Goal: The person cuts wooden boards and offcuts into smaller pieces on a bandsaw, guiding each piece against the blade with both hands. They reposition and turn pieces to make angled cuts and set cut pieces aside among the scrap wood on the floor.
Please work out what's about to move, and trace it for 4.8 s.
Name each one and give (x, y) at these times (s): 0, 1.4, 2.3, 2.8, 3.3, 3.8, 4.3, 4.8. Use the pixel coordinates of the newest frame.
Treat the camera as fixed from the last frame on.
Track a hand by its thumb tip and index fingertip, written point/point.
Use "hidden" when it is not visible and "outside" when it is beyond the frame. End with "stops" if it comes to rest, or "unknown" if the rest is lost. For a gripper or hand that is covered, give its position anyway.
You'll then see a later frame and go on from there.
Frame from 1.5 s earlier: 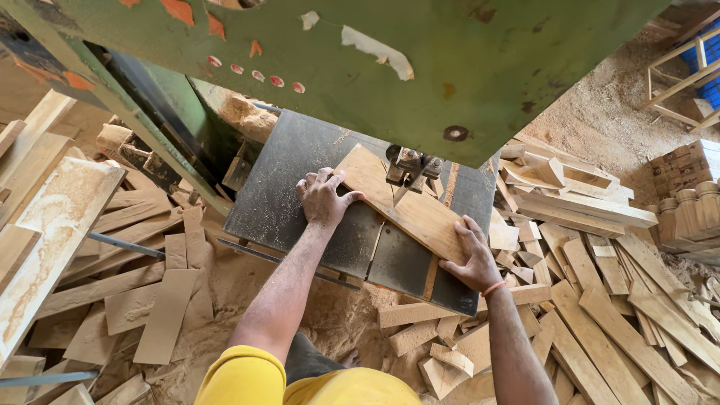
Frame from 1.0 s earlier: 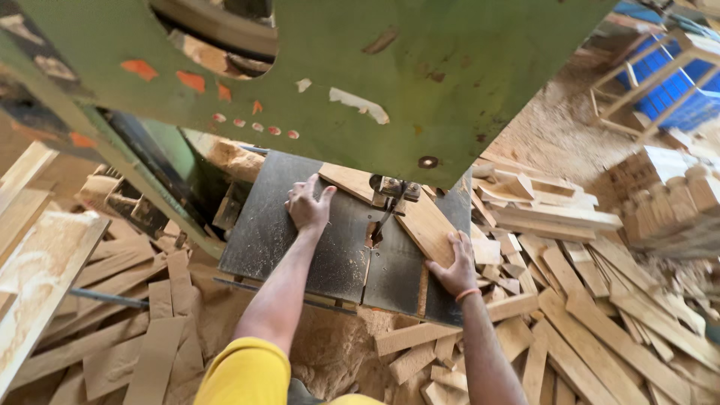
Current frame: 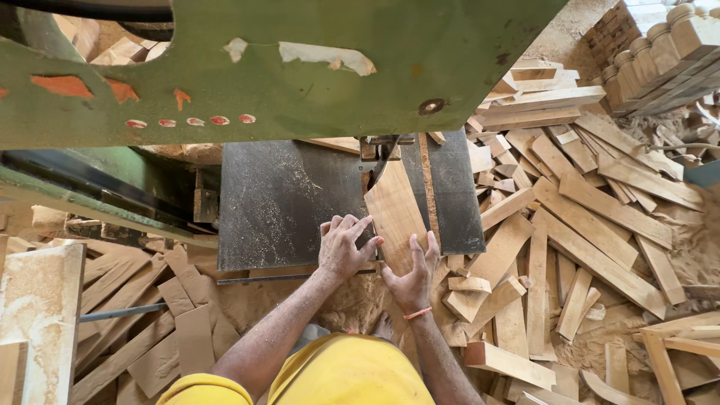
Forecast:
light wooden board with a shaped end: (397, 216) (393, 209) (396, 201) (393, 199) (390, 198) (388, 193) (391, 188) (390, 185)
left hand: (381, 241)/(368, 217) (376, 233)/(366, 211) (381, 220)/(372, 205) (382, 222)/(372, 206) (378, 244)/(379, 221) (370, 240)/(375, 214) (377, 235)/(379, 213) (375, 233)/(376, 208)
right hand: (386, 266)/(413, 235) (376, 255)/(407, 227) (385, 241)/(410, 211) (386, 241)/(408, 208) (388, 240)/(407, 205) (387, 231)/(404, 196) (385, 225)/(404, 193) (382, 217)/(402, 184)

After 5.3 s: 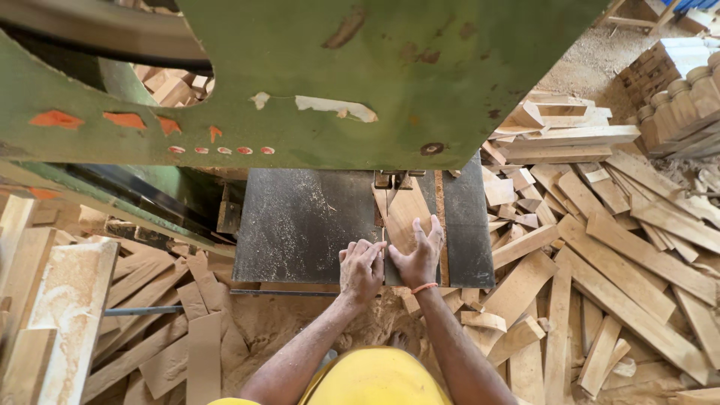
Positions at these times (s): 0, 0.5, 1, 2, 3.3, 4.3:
light wooden board with a shaped end: (406, 214) (409, 211) (408, 207) (407, 211) (409, 203) (416, 189)
left hand: (380, 253)/(384, 244) (385, 262)/(386, 254) (397, 279)/(392, 268) (401, 263)/(390, 249) (380, 246)/(376, 234) (379, 212)/(374, 211)
right hand: (391, 246)/(416, 218) (392, 238)/(418, 212) (388, 230)/(418, 205) (408, 237)/(422, 207) (397, 235)/(419, 210) (412, 206)/(419, 180)

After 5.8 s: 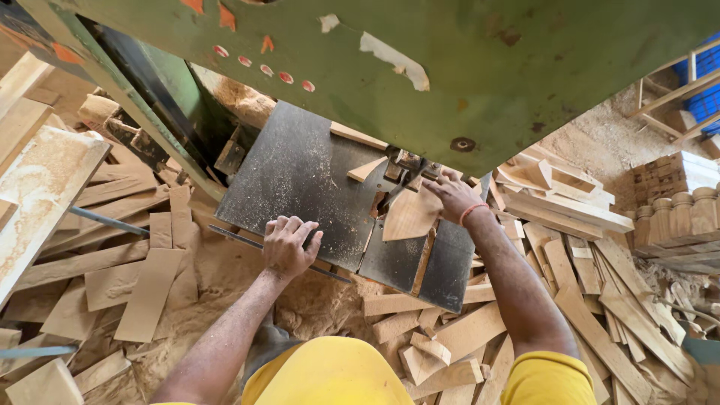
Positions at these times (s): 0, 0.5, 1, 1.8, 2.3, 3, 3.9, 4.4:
light wooden board with a shaped end: (413, 213) (410, 206) (411, 210) (409, 211) (422, 203) (433, 193) (419, 207) (416, 212)
right hand: (437, 217)/(421, 180) (433, 213)/(426, 178) (434, 225)/(428, 181) (424, 233)/(434, 189) (433, 221)/(441, 177) (429, 212)/(455, 179) (438, 225)/(434, 181) (434, 233)/(434, 187)

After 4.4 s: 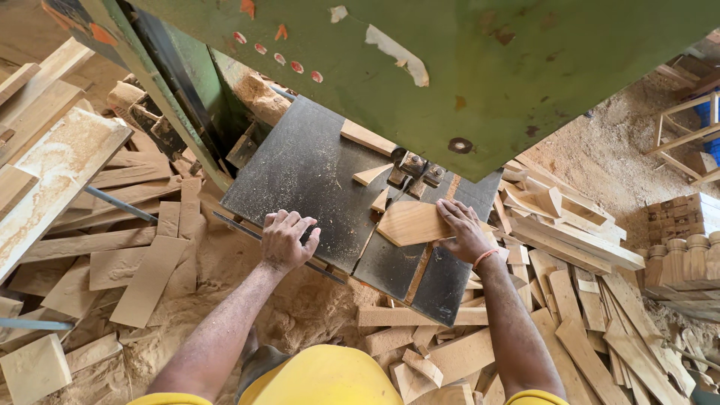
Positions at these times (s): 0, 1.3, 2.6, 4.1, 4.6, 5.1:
light wooden board with a shaped end: (419, 224) (416, 230) (425, 232) (414, 238) (423, 233) (419, 243)
right hand: (435, 248)/(439, 201) (421, 259)/(444, 224) (425, 259)/(452, 229) (402, 261)/(442, 250) (409, 245)/(452, 240) (414, 285)/(445, 254)

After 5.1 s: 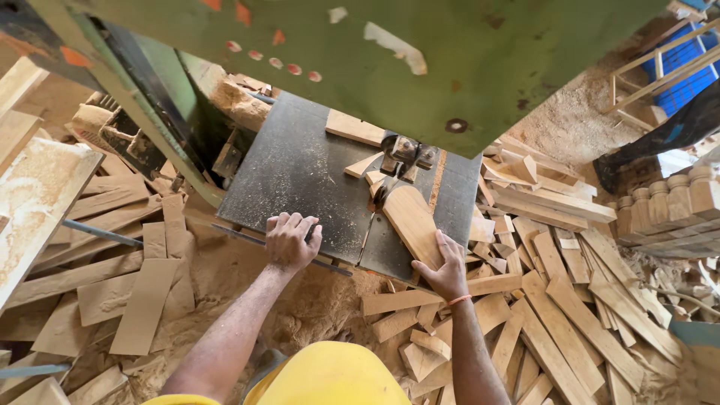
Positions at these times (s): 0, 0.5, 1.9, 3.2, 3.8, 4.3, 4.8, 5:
light wooden board with a shaped end: (414, 224) (407, 225) (402, 229) (413, 230) (418, 214) (432, 200) (408, 240) (402, 233)
right hand: (415, 264)/(440, 230) (411, 266)/(431, 231) (387, 263)/(424, 245) (403, 271)/(433, 243) (419, 242)/(446, 206) (432, 226)/(459, 191) (400, 283)/(430, 255) (392, 274)/(422, 249)

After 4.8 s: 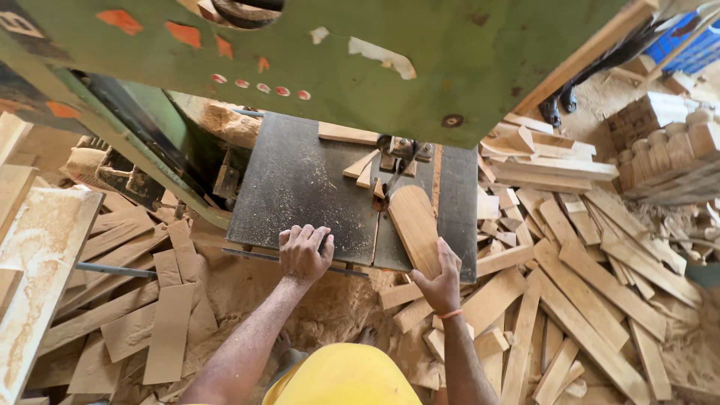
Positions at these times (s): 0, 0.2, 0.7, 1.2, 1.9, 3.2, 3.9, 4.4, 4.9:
light wooden board with a shaped end: (416, 230) (410, 223) (403, 226) (400, 225) (399, 220) (400, 213) (400, 207) stops
right hand: (415, 273)/(441, 241) (406, 265)/(431, 236) (393, 268)/(431, 238) (385, 264)/(425, 240) (378, 253)/(419, 235) (372, 240)/(418, 229) (372, 229)/(417, 218) stops

